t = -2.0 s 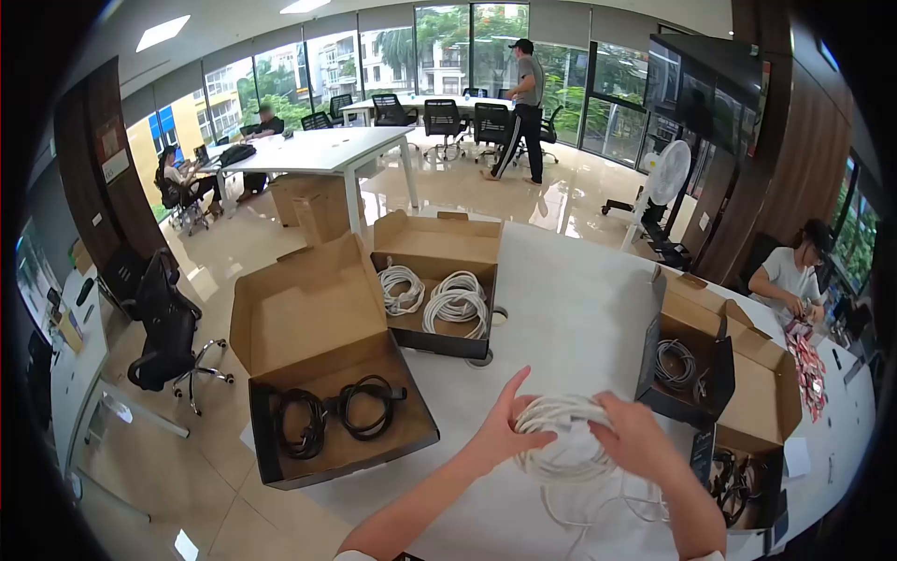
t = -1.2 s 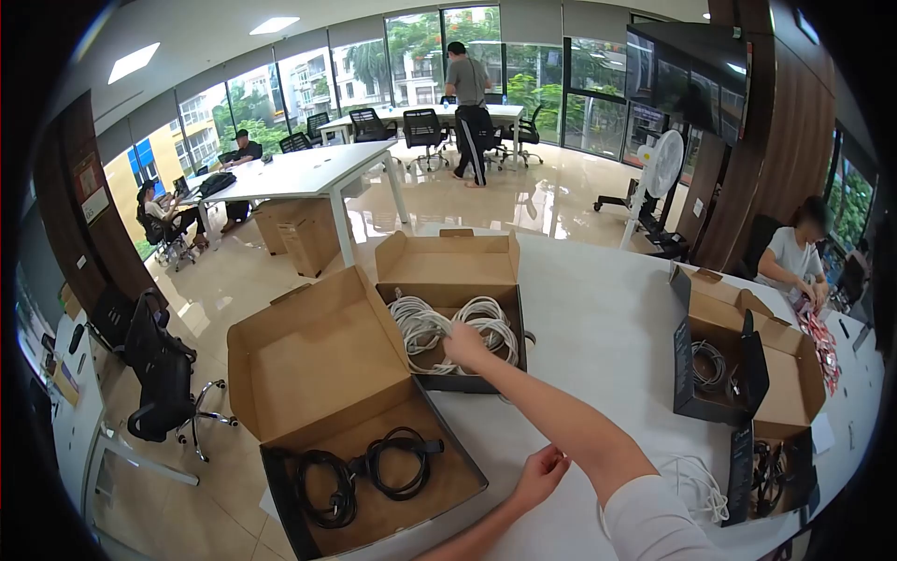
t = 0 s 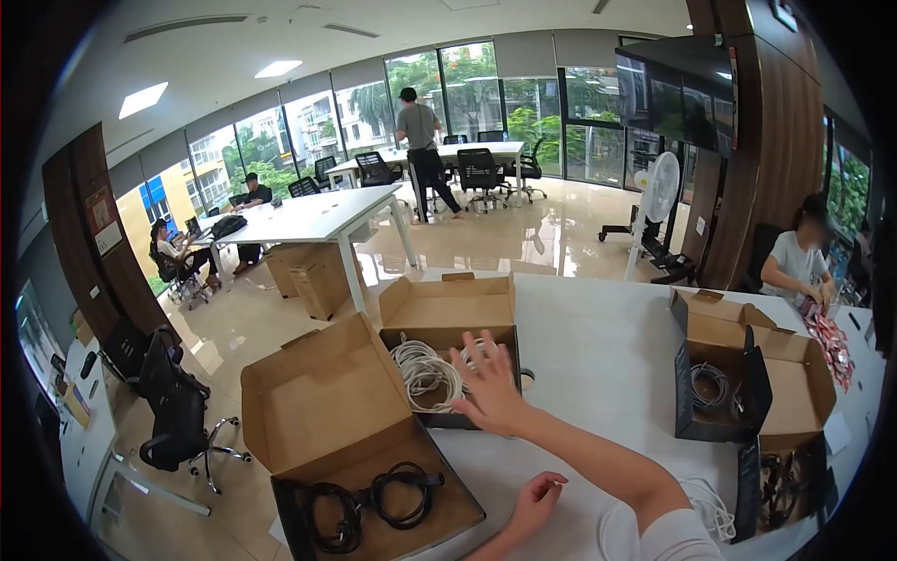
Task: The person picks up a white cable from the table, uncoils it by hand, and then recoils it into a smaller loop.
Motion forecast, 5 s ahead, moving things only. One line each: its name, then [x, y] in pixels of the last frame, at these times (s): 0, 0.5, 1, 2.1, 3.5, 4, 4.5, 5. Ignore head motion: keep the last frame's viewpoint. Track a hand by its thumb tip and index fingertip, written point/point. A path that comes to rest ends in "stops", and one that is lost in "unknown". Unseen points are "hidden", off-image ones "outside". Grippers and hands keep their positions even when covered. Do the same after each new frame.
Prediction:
left hand: [560, 486]/[566, 482] [561, 490]/[568, 485] [558, 488]/[560, 499] [569, 472]/[570, 483] [573, 485]/[575, 494] [574, 486]/[575, 491] outside outside/[663, 548]
right hand: [452, 403]/[458, 351] [560, 399]/[575, 373] [572, 407]/[590, 383] [573, 422]/[589, 396] [576, 428]/[592, 402] [584, 429]/[589, 415] [580, 438]/[590, 411] [580, 476]/[574, 452]

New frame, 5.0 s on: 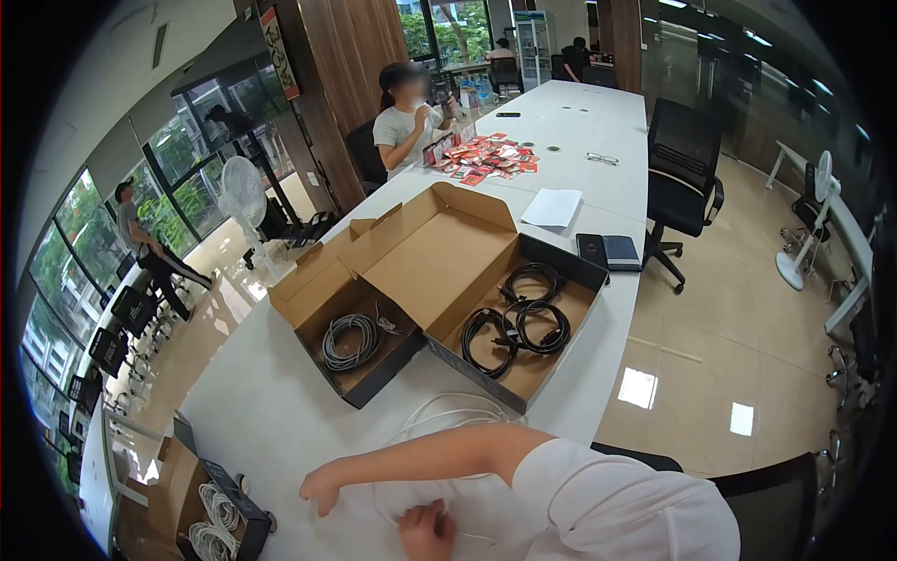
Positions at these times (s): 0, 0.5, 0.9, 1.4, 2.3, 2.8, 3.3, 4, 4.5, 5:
loose white cable: [446, 428] [333, 480] [348, 470] [354, 474] [351, 485] [351, 485] [350, 480] [373, 486] [375, 494] [361, 489]
left hand: [451, 515]/[438, 507] [333, 521]/[344, 526] [374, 512]/[371, 516] [381, 513]/[360, 500] [354, 512]/[321, 503] [377, 515]/[359, 504] [383, 502]/[359, 494] [403, 512]/[395, 499] [391, 515]/[382, 501] [374, 506]/[371, 500]
right hand: [329, 513]/[313, 499] [373, 493]/[341, 470] [384, 483]/[370, 460] [392, 493]/[381, 476] [388, 491]/[356, 461] [394, 483]/[369, 456] [404, 494]/[368, 470] [385, 484]/[396, 471] [391, 490]/[398, 484] [397, 490]/[372, 485]

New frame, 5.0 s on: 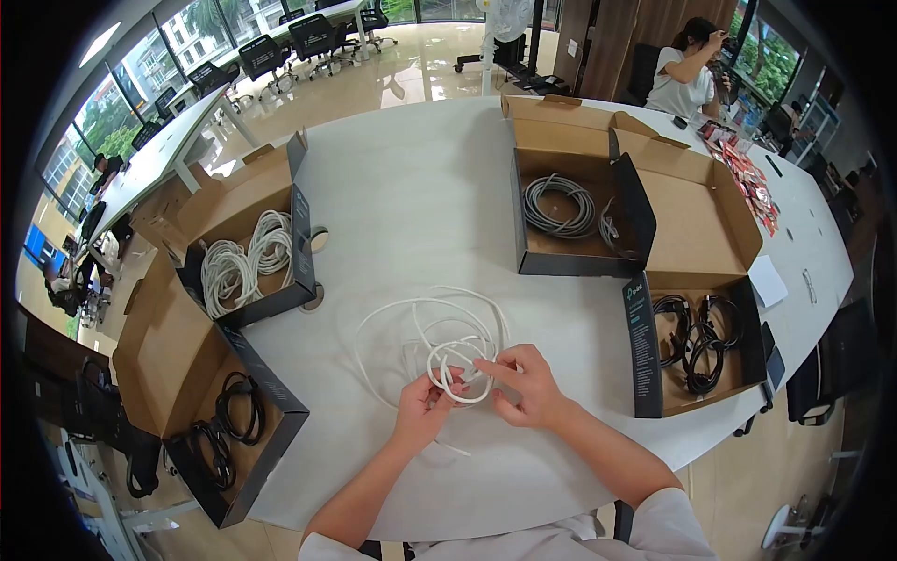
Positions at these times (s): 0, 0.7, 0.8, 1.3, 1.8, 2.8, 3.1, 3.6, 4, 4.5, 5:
loose white cable: [446, 348] [445, 346] [444, 350] [444, 351] [434, 345] [464, 354] [475, 367] [455, 360] [443, 350] [444, 352] [424, 347]
left hand: [458, 385]/[460, 376] [461, 391]/[454, 390] [469, 398]/[460, 398] [469, 395]/[462, 401] [439, 376]/[443, 388] [419, 393]/[417, 413] [448, 416]/[447, 416] [445, 421]/[457, 414] [453, 409]/[448, 395] [446, 388]/[452, 394] [399, 360]/[411, 374]
right hand: [498, 391]/[486, 369] [499, 374]/[504, 371] [495, 383]/[497, 379] [496, 380]/[500, 378] [539, 347]/[525, 348] [552, 318]/[541, 339] [556, 318]/[550, 344] [523, 336]/[520, 341] [544, 349]/[544, 318] [471, 418]/[464, 394] [482, 425]/[465, 416]

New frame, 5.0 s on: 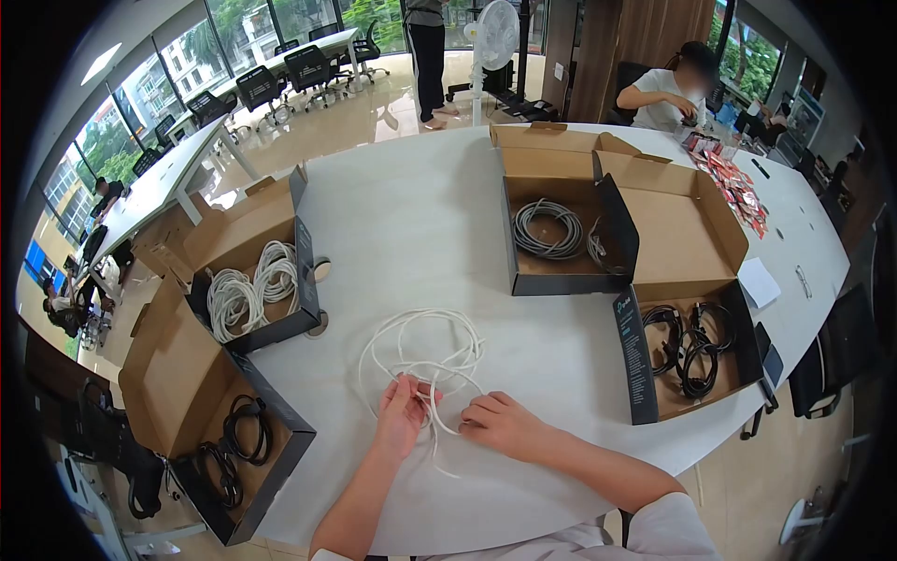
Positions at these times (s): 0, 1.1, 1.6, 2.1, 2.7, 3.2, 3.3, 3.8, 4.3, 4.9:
loose white cable: [425, 366] [434, 374] [437, 377] [430, 387] [438, 398] [443, 389] [443, 388] [417, 371] [418, 373] [465, 342]
left hand: [402, 379]/[413, 392] [438, 399]/[448, 418] [414, 377]/[435, 374] [449, 406]/[448, 402] [444, 401]/[452, 404] [446, 408]/[451, 406] [444, 400]/[449, 400] [417, 383]/[451, 384] [394, 378]/[425, 402] [410, 383]/[428, 374]
right hand: [483, 438]/[465, 430] [478, 421]/[474, 409] [482, 433]/[467, 427] [495, 419]/[497, 419] [484, 407]/[476, 381] [489, 392]/[477, 374] [496, 385]/[483, 371] [471, 416]/[476, 395] [553, 358]/[536, 357] [606, 312]/[592, 310]

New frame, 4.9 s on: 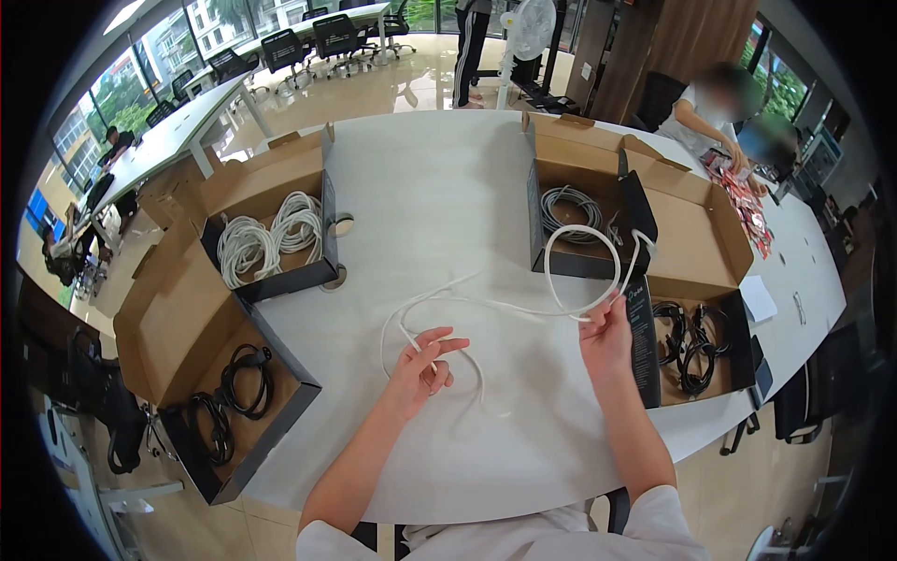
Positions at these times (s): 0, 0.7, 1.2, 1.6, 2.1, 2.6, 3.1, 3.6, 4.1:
loose white cable: [491, 306] [585, 310] [686, 304] [699, 310] [677, 302] [617, 269] [547, 258] [556, 259] [589, 229]
left hand: [433, 341]/[450, 334] [266, 326]/[257, 311] [649, 368]/[647, 333] [623, 353]/[632, 326] [630, 312]/[638, 325] [529, 218]/[559, 217] [462, 195]/[494, 193] [498, 204]/[521, 202] [525, 212]/[542, 206]
right hand: [623, 295]/[611, 290] [741, 230]/[731, 215] [731, 225]/[717, 208] [764, 250]/[741, 273] [724, 267]/[704, 244] [673, 238]/[684, 205] [619, 273]/[643, 245] [606, 261]/[604, 253] [634, 240]/[618, 239]

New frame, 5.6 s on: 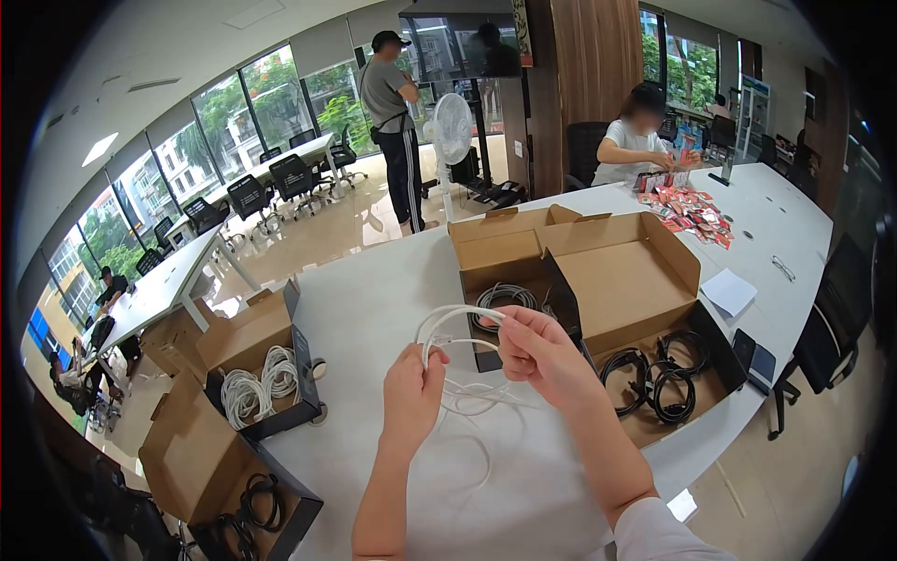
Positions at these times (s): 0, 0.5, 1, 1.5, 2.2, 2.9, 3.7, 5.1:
loose white cable: [465, 362] [479, 366] [488, 364] [480, 367] [405, 359] [460, 319] [500, 326] [474, 366]
left hand: [439, 357]/[443, 366] [455, 354]/[447, 325] [425, 352]/[444, 326] [415, 345]/[440, 328] [324, 348]/[343, 346] [238, 399]/[247, 383] [232, 389]/[234, 359] [443, 365]/[415, 330]
right hand: [512, 315]/[489, 324] [523, 310]/[511, 341] [526, 304]/[515, 331] [503, 319]/[488, 329] [509, 367]/[501, 348] [609, 273]/[597, 276] [626, 280]/[624, 266] [489, 366]/[471, 344]

